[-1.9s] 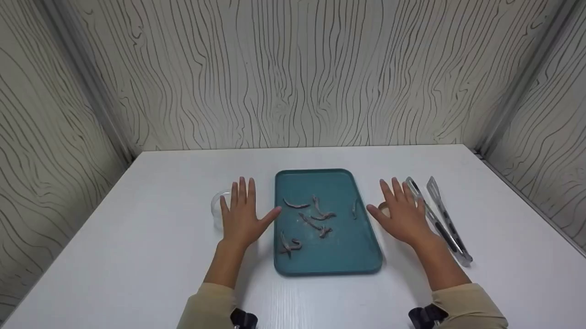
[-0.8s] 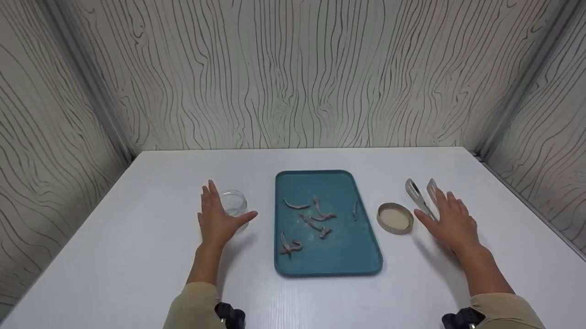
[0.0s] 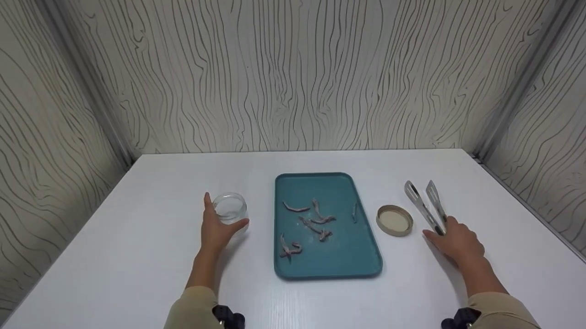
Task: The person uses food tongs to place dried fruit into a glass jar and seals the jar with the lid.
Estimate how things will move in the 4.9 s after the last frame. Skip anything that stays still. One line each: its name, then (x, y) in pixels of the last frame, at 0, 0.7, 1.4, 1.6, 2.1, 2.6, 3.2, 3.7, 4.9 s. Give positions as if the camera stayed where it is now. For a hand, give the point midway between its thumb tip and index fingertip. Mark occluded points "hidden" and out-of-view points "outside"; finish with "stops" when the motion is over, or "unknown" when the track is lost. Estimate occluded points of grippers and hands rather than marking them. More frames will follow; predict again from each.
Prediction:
metal food tongs: (441, 224) (439, 222) (444, 224) (444, 224) (446, 224) (446, 212) (397, 193) (378, 197) (364, 229)
right hand: (441, 234) (445, 239) (458, 244) (459, 243) (460, 236) (455, 221) (419, 204) (401, 212) (385, 241)

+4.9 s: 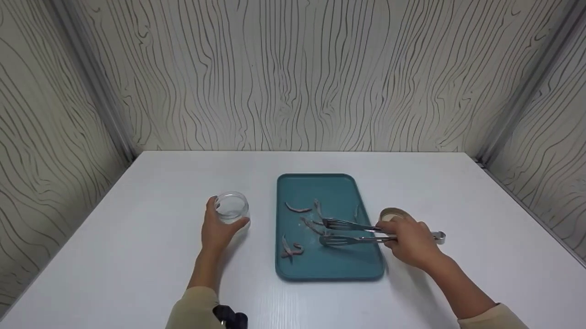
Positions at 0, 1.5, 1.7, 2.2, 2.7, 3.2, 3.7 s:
metal food tongs: (377, 234) (382, 236) (383, 234) (393, 218) (397, 200) (386, 178) (360, 169)
short curled dried fruit strip: (326, 237) (330, 234) (330, 230) (338, 211) (339, 192) (328, 168) (300, 159)
right hand: (388, 244) (393, 246) (394, 244) (402, 229) (407, 212) (397, 189) (369, 180)

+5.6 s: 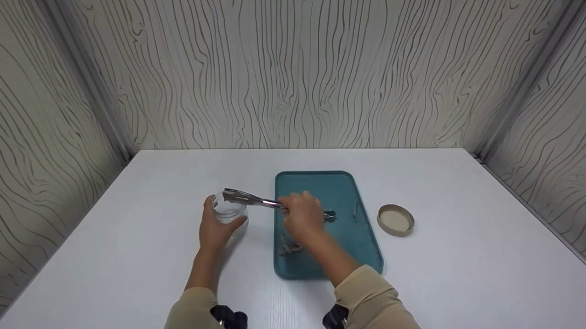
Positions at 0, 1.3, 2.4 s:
metal food tongs: (276, 204) (276, 206) (302, 186)
short curled dried fruit strip: (227, 197) hidden (228, 216)
right hand: (287, 213) (288, 214) (313, 194)

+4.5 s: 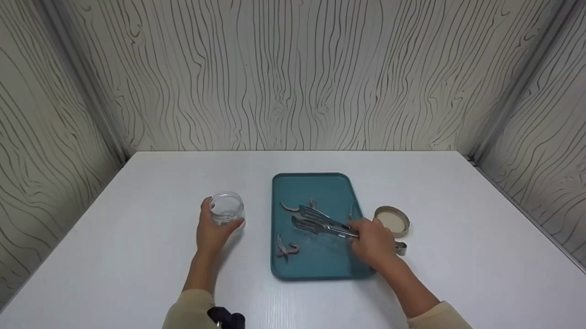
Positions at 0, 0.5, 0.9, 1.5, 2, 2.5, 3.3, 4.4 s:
metal food tongs: (345, 231) (348, 233) (349, 233) (350, 233) (351, 230) (357, 220) (367, 187) (320, 171)
straight dried fruit strip: (307, 226) (307, 225) (307, 223) (307, 223) (307, 220) (313, 208) (316, 170) (268, 151)
right hand: (355, 241) (358, 243) (362, 244) (362, 243) (363, 240) (369, 231) (378, 198) (332, 183)

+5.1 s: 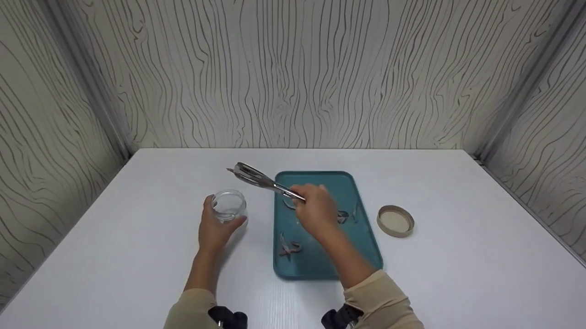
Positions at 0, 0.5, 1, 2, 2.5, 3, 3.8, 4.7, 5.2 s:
metal food tongs: (287, 192) (278, 203) (275, 211) (276, 212) (277, 211) (282, 209) (307, 194) (339, 203) (338, 212)
straight dried fruit strip: (237, 173) (231, 186) (228, 196) (233, 210) stops
right hand: (299, 202) (291, 213) (288, 221) (290, 222) (290, 222) (294, 218) (318, 203) (349, 212) (350, 221)

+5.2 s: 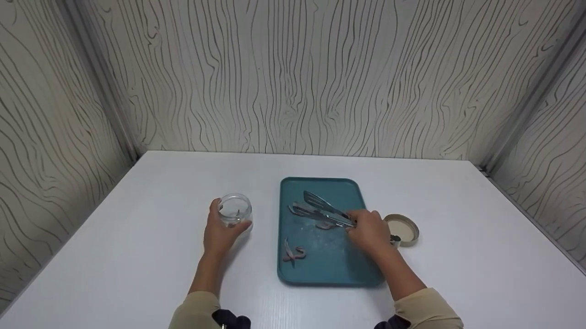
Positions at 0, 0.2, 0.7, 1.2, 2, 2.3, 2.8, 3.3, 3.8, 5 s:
metal food tongs: (342, 219) (342, 221) (345, 225) (344, 225) (347, 224) (351, 221) (355, 208) (351, 194) (318, 192) (283, 214)
curved dried fruit strip: (299, 213) (299, 213) (299, 213) (301, 213) (304, 212) (306, 206) (308, 187) (299, 170) (267, 170) (234, 201)
right hand: (354, 229) (354, 232) (356, 235) (355, 235) (358, 233) (359, 230) (366, 217) (358, 203) (328, 201) (294, 224)

